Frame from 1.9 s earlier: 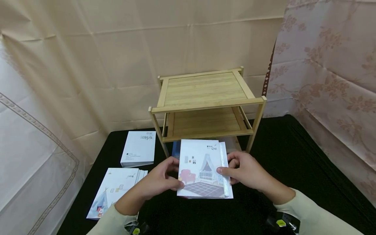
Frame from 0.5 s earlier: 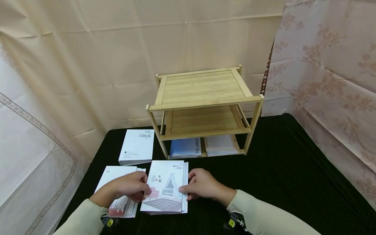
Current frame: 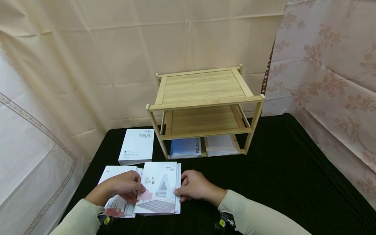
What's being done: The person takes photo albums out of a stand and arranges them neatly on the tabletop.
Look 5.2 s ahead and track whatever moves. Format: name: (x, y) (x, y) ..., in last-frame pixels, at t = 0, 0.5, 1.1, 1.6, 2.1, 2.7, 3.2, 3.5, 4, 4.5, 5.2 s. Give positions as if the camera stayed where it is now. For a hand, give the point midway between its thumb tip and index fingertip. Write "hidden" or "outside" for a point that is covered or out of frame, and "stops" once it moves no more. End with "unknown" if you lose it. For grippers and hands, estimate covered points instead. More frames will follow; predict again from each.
left hand: (144, 190) (142, 190) (142, 188) (145, 168) (166, 155) (181, 144) (183, 141) (183, 144) (182, 147) (183, 149) (181, 151)
right hand: (177, 186) (176, 186) (177, 186) (179, 179) (185, 164) (191, 152) (192, 152) (192, 152) (192, 154) (191, 157) (196, 152)

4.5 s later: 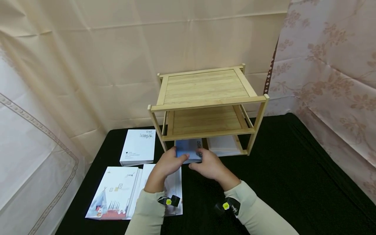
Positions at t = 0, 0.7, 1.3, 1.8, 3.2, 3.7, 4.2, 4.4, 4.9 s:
blue Polaroid photo album stack: (189, 148) (190, 148) (189, 148) (192, 148) (197, 152) (200, 158) (201, 170) (202, 174) (201, 182)
left hand: (185, 150) (183, 152) (181, 150) (183, 150) (183, 150) (185, 157) (186, 168) (186, 173) (186, 181)
right hand: (193, 157) (198, 153) (202, 148) (205, 148) (211, 145) (213, 152) (213, 166) (213, 169) (213, 177)

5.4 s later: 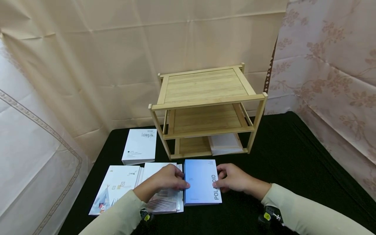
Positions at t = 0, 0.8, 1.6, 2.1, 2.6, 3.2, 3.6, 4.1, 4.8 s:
left hand: (188, 181) (188, 184) (190, 183) (195, 165) (204, 153) (206, 143) (209, 142) (212, 143) (214, 147)
right hand: (213, 178) (213, 180) (216, 177) (218, 164) (222, 153) (228, 143) (233, 141) stops

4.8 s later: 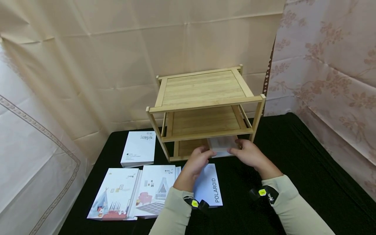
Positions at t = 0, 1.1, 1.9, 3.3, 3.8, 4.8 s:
beige-edged photo album stack with red characters: (223, 146) (223, 146) (222, 148) (222, 152) (225, 156) (236, 171)
left hand: (213, 149) (212, 149) (209, 147) (207, 154) (210, 162) (221, 177)
right hand: (232, 145) (233, 144) (233, 145) (236, 150) (238, 155) (251, 172)

